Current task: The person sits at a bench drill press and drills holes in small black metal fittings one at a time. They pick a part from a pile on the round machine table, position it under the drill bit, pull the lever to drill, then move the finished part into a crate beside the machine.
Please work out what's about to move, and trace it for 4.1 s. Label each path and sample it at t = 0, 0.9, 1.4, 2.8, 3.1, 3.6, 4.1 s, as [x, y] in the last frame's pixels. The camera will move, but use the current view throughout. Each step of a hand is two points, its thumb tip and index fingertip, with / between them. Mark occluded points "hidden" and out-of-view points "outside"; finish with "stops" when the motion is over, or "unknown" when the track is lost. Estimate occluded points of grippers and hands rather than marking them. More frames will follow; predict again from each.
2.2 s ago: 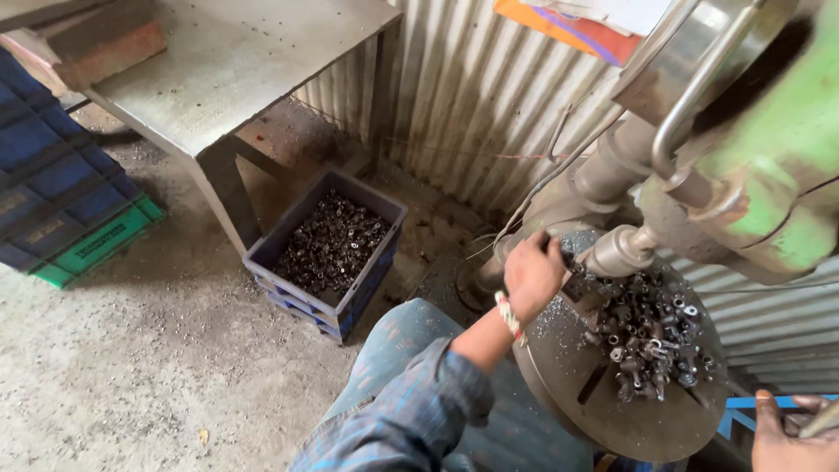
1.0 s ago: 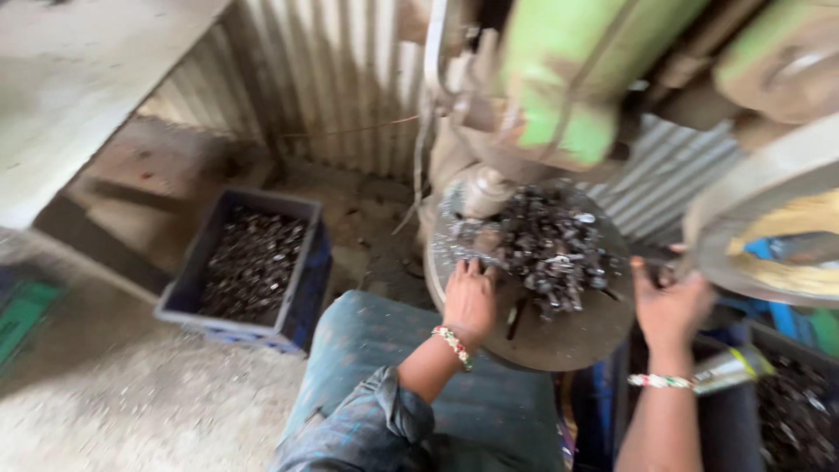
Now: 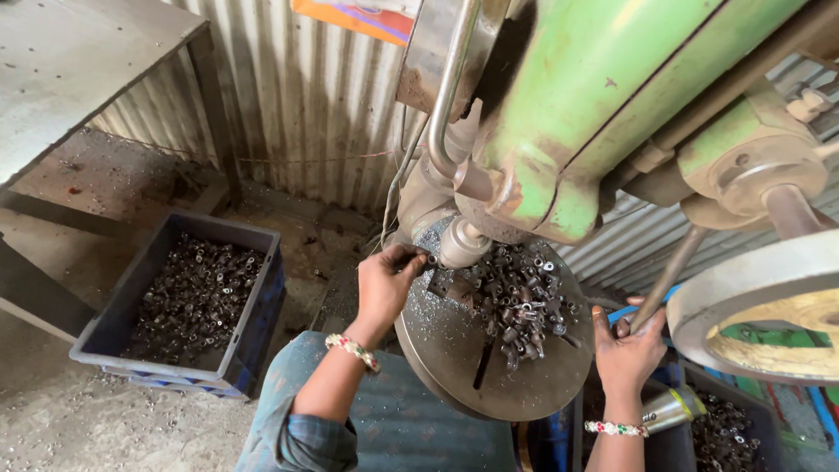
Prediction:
steel drill press feed lever: [666, 281] [664, 273] [635, 317] [663, 290] [664, 282] [633, 232] [674, 355]
small black metal fitting: [425, 260] [371, 232] [416, 251] [421, 266] [426, 267] [432, 256] [404, 223]
left hand: [419, 261]/[419, 258] [363, 217]/[368, 226] [413, 233]/[400, 240] [413, 257]/[407, 273] [426, 252]/[424, 271] [436, 241]/[430, 250] [387, 207]/[392, 209]
right hand: [594, 309]/[632, 302] [586, 301]/[638, 288] [587, 318]/[636, 306] [585, 320]/[632, 313] [582, 307]/[635, 298] [578, 231]/[605, 198] [621, 343]/[658, 342]

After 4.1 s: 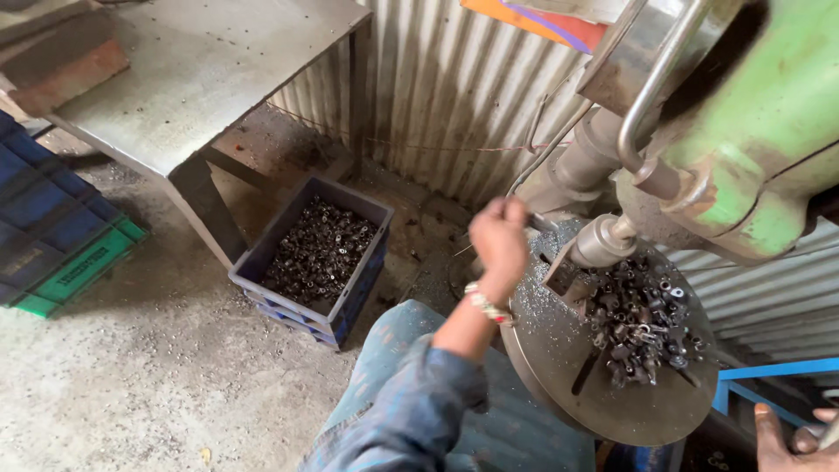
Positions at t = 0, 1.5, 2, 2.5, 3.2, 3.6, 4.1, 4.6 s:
steel drill press feed lever: [830, 435] [749, 282] [748, 279] [752, 278] [760, 387] [780, 395] [833, 343] [794, 266]
small black metal fitting: hidden hidden hidden hidden [507, 257] [536, 261] stops
left hand: [514, 202]/[517, 205] outside [835, 252]/outside [783, 282]/[807, 264] [500, 272]/[496, 253] [524, 263]/[523, 254] [530, 255]/[539, 255] [538, 255]/[539, 255]
right hand: [754, 402]/[809, 414] [727, 349]/[737, 351] [693, 344]/[735, 349] [695, 342]/[744, 332] [717, 378]/[742, 398] [732, 380]/[765, 396] [723, 354]/[789, 354] [719, 250]/[825, 245]

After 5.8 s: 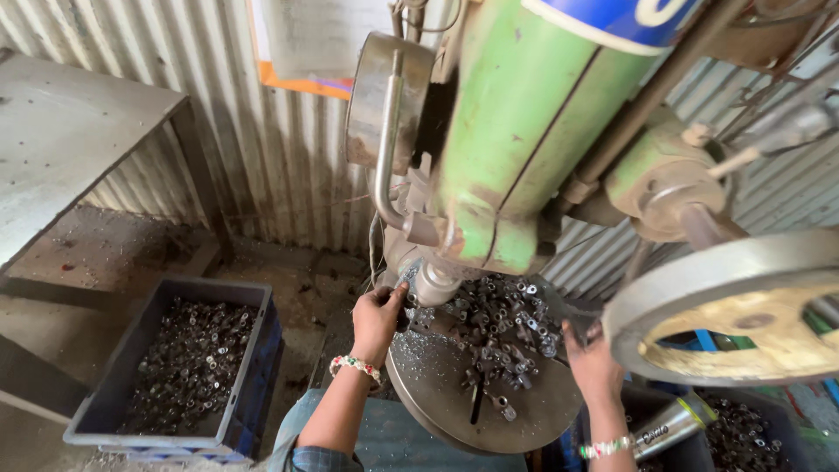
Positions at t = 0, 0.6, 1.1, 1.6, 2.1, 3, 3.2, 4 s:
steel drill press feed lever: [629, 279] [614, 257] [629, 315] [619, 329] [621, 317] [605, 342] [633, 288] [609, 334]
small black metal fitting: [408, 302] [406, 284] [334, 275] hidden hidden hidden hidden hidden
small black metal fitting: hidden hidden hidden [427, 367] [437, 355] [406, 299] [408, 300] [346, 272]
left hand: [406, 286]/[403, 301] [409, 275]/[405, 285] [311, 263]/[313, 272] [428, 379]/[427, 370] [441, 373]/[437, 356] [398, 298]/[406, 293] [400, 290]/[410, 290] [330, 259]/[331, 271]
right hand: [561, 322]/[599, 310] [550, 272]/[610, 245] [585, 333]/[617, 330] [575, 333]/[616, 318] [574, 333]/[611, 326] [575, 336]/[600, 348] [571, 325]/[607, 316] [559, 326]/[601, 312]

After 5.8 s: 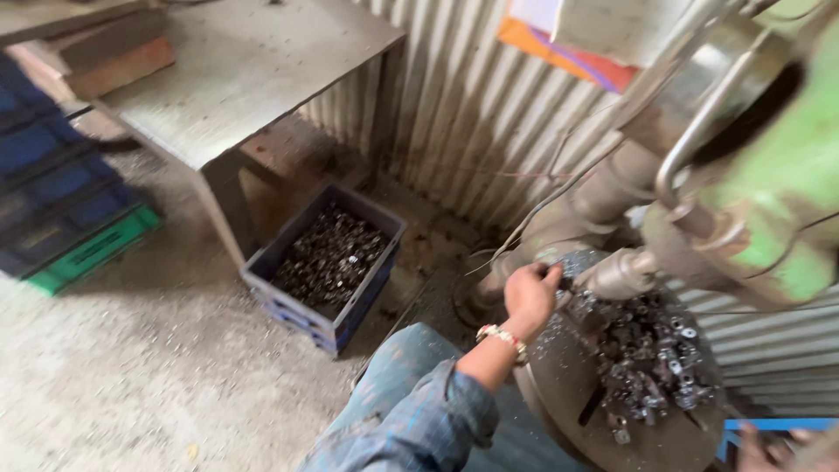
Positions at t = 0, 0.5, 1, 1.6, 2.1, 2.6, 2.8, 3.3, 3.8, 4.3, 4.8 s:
steel drill press feed lever: [823, 446] [803, 430] [764, 401] hidden hidden hidden hidden hidden [771, 375] [780, 391] [790, 410]
small black metal fitting: [561, 278] [356, 233] hidden hidden hidden hidden hidden hidden hidden hidden hidden
small black metal fitting: hidden hidden hidden [514, 290] [525, 281] [527, 283] [530, 278] [528, 285] [518, 294] [533, 275] [526, 272]
left hand: [557, 262]/[548, 270] [363, 227]/[385, 239] [571, 420]/[591, 410] [514, 305]/[511, 286] [521, 289]/[524, 274] [519, 287]/[519, 272] [527, 282]/[533, 271] [526, 284]/[531, 274] [516, 284]/[520, 280] [530, 273]/[534, 271] [522, 250]/[511, 263]
right hand: [733, 385]/outside [716, 416]/[768, 420] [703, 390]/[765, 396] [706, 393]/[731, 391] [703, 391]/[724, 397] [676, 410]/[691, 403] [684, 413]/[699, 408] [699, 408]/[715, 409] [714, 368]/[756, 380] [732, 314]/[788, 306] [711, 428]/[768, 449]

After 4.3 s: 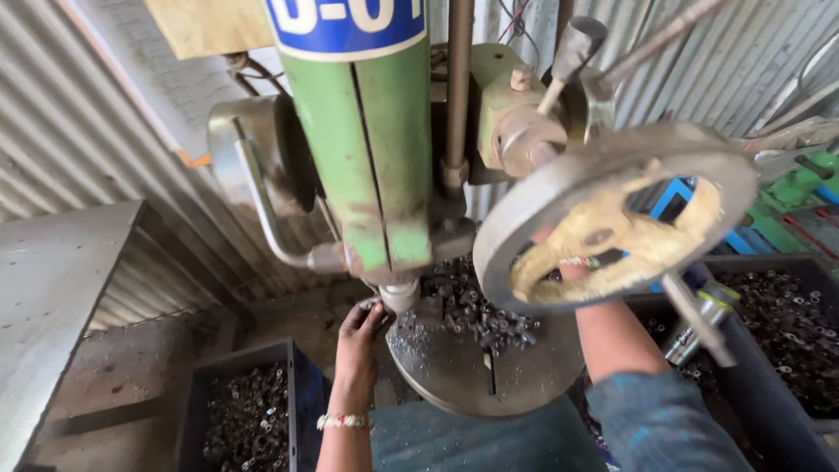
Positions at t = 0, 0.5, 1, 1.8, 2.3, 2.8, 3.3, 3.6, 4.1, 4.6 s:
steel drill press feed lever: [577, 237] [586, 247] [587, 264] hidden hidden hidden hidden [531, 264] [527, 217] [530, 223]
small black metal fitting: [381, 305] [376, 308] [386, 310] [385, 301] [376, 309] [256, 431] hidden hidden hidden hidden
left hand: [378, 306]/[380, 301] [356, 296]/[361, 311] [378, 300]/[386, 310] [381, 295]/[386, 293] [346, 298]/[358, 303] [260, 410]/[265, 407] [523, 332]/[523, 312] [498, 346]/[505, 330] [514, 323]/[516, 311] [472, 319]/[472, 309]
right hand: [518, 211]/[538, 179] [565, 302]/[600, 283] [556, 298]/[582, 277] [537, 252]/[564, 230] [571, 272]/[596, 278] [567, 266]/[590, 254] [561, 277]/[566, 254] [542, 284]/[563, 274] [535, 277]/[558, 259] [538, 282]/[561, 264]

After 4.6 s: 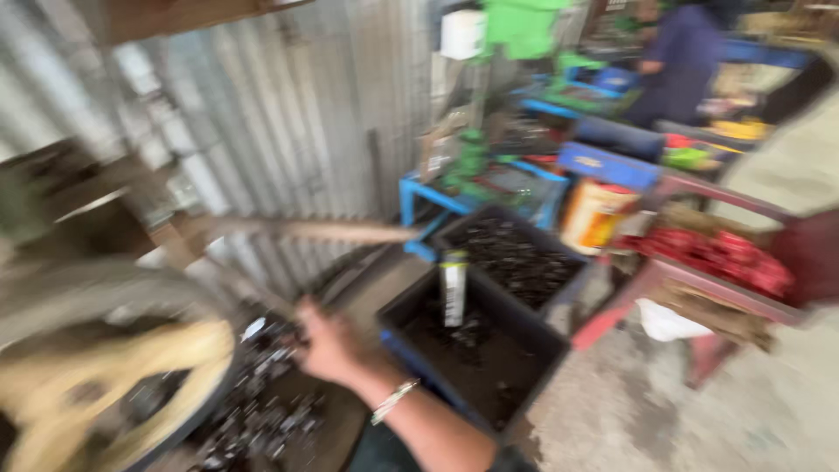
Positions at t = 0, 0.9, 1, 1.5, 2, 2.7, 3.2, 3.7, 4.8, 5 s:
steel drill press feed lever: [252, 288] [304, 219] [307, 223] [305, 245] [276, 244] [335, 300] [317, 247] [246, 223] [291, 320] [256, 285]
small black metal fitting: hidden [131, 469] [130, 471] [142, 469] [128, 471] [130, 471] [151, 458] [148, 427] hidden hidden
left hand: [251, 415]/[249, 403] outside outside outside/[137, 460] outside outside [132, 455]/[145, 470] [126, 422]/[152, 426] [297, 455]/[293, 420] [320, 431]/[320, 395]
right hand: [290, 340]/[304, 310] [317, 303]/[332, 279] [318, 302]/[335, 278] [290, 301]/[302, 263] [256, 298]/[271, 264] [314, 321]/[326, 303] [305, 312]/[323, 276] [198, 257]/[231, 199] [300, 336]/[316, 307] [294, 335]/[308, 312]

